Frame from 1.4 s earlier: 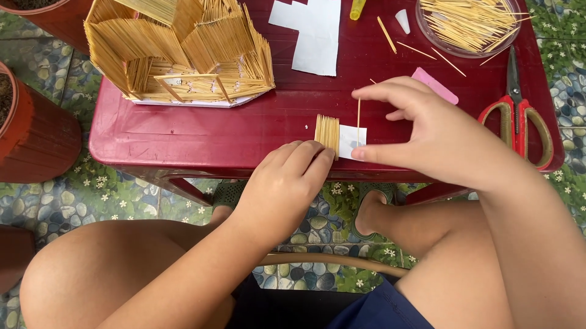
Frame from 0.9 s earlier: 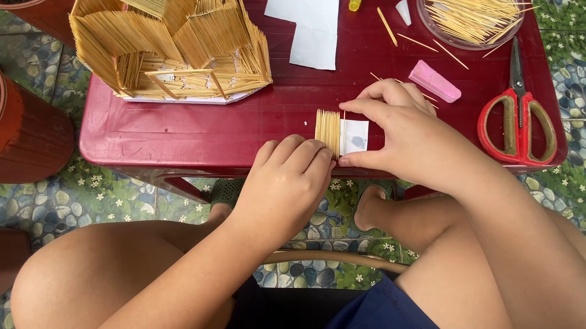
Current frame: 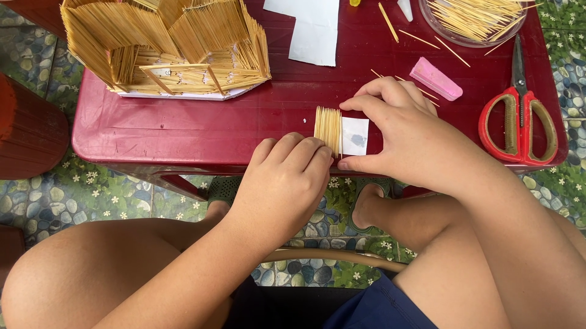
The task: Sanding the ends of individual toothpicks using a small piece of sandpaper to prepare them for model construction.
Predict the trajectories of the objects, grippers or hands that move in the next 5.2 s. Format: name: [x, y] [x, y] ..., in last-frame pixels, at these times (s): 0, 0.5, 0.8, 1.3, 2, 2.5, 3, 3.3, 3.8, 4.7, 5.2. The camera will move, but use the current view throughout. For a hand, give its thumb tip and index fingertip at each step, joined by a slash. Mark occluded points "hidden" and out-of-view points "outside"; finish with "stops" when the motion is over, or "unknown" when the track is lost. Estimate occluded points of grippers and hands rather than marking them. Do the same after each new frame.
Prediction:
left hand: [322, 165]/[325, 150] [318, 170]/[325, 151] [325, 169]/[327, 150] [329, 168]/[325, 152] [319, 168]/[322, 154] [309, 173]/[323, 149] [305, 172]/[321, 151] [308, 172]/[321, 151] [303, 176]/[331, 142] [309, 173]/[331, 145] [305, 176]/[326, 150]
right hand: [341, 172]/[343, 110] [343, 166]/[350, 126] [345, 166]/[346, 128] [343, 170]/[345, 128] [346, 151]/[344, 126] [342, 152]/[345, 122] [342, 151]/[344, 120] [339, 152]/[339, 117] [347, 138]/[339, 117] [355, 129]/[336, 123] [418, 76]/[402, 67]

